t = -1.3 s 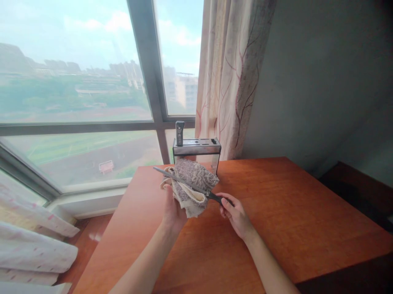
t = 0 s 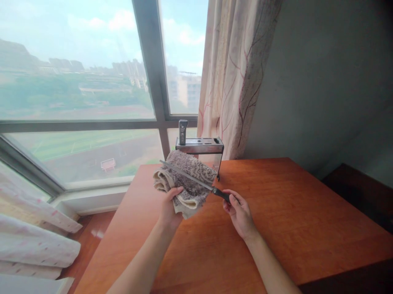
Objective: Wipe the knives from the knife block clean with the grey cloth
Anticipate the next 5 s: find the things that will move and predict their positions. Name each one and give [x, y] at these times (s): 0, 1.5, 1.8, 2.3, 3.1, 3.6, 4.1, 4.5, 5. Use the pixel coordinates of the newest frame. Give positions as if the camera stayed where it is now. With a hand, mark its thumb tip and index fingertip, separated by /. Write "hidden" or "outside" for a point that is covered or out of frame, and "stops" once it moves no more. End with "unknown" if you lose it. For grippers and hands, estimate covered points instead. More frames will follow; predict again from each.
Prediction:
grey patterned cloth: [186, 181] [177, 178] [178, 179] [179, 179] [185, 181] [169, 175] [184, 181] [176, 178] [186, 183]
black-handled honing steel: [206, 186] [204, 189] [206, 190] [201, 198] [203, 194] [200, 196] [202, 195] [205, 192] [199, 193]
left hand: [183, 190]/[185, 179] [178, 187]/[175, 173] unknown
right hand: [230, 196]/[225, 192] [225, 199]/[221, 204] [222, 200]/[219, 199] [215, 213]/[214, 210] [218, 205]/[218, 200] [216, 207]/[215, 208] [216, 207]/[213, 204] [229, 200]/[224, 195] [217, 207]/[214, 197]

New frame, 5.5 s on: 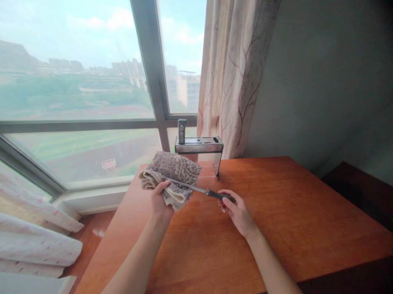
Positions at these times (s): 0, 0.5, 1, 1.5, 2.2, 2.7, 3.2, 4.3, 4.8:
grey patterned cloth: [172, 177] [184, 183] [173, 177] [178, 179] [184, 182] [176, 179] hidden [166, 177] [188, 236]
black-handled honing steel: [200, 189] [197, 192] [198, 190] [198, 193] [197, 192] [195, 198] [195, 196] [206, 193] [226, 206]
left hand: [172, 182]/[170, 173] [185, 187]/[183, 180] [173, 183]/[171, 175] unknown
right hand: [224, 199]/[221, 193] [218, 204]/[214, 195] [222, 203]/[220, 192] [223, 198]/[213, 198] [218, 203]/[212, 198] [215, 206]/[207, 207] [219, 201]/[211, 205] [234, 193]/[226, 196] [254, 187]/[249, 194]

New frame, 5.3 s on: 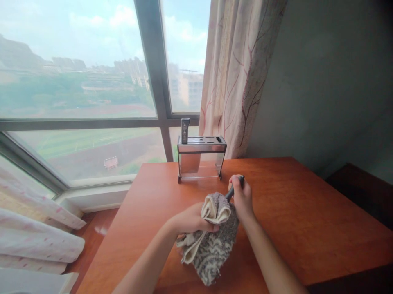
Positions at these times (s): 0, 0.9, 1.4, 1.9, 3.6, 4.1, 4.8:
grey patterned cloth: [211, 237] [217, 233] [217, 233] [216, 231] [216, 229] [214, 225] [234, 196]
black-handled honing steel: [226, 199] [226, 193] [225, 192] [243, 182] [219, 185] [215, 184] [250, 169]
left hand: [217, 233]/[223, 216] [220, 223]/[222, 208] [219, 220]/[221, 205] [218, 218]/[220, 204] [217, 210]/[221, 197] unknown
right hand: [236, 177]/[233, 183] [235, 164]/[235, 172] [234, 163]/[235, 169] [266, 153]/[262, 159] [230, 164]/[223, 159] [213, 199]/[206, 193] [239, 187]/[234, 182]

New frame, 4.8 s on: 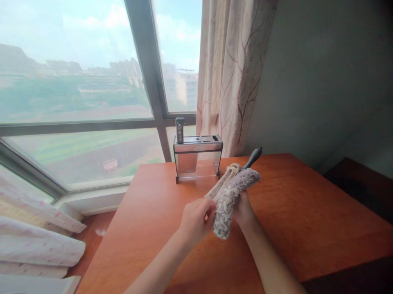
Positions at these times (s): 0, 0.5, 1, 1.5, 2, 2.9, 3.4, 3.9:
grey patterned cloth: [230, 194] [237, 190] [223, 195] [225, 193] [226, 191] [227, 193] stops
black-handled honing steel: [245, 167] [251, 168] [232, 166] [243, 168] [247, 167] [248, 180] [244, 178] [236, 173]
left hand: [215, 209]/[215, 212] [218, 214]/[219, 211] [212, 213]/[214, 210] [218, 214]/[222, 217] [211, 203]/[214, 188] [216, 202]/[222, 199] [216, 204]/[220, 200] [217, 206]/[218, 202]
right hand: [235, 185]/[229, 181] [244, 181]/[234, 175] [230, 189]/[225, 187] [231, 183]/[229, 180] [238, 183]/[231, 178] [238, 184]/[232, 185] unknown

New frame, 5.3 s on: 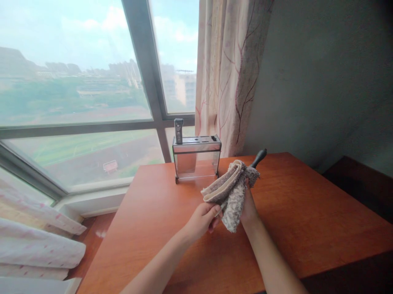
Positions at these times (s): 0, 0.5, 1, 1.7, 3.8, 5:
grey patterned cloth: hidden [217, 196] [217, 195] [217, 193] hidden [222, 190]
black-handled honing steel: [251, 168] [234, 166] [247, 168] [227, 170] [227, 184] [223, 181]
left hand: [220, 206]/[220, 220] [217, 205]/[215, 208] [224, 212]/[220, 223] [209, 196]/[208, 207] stops

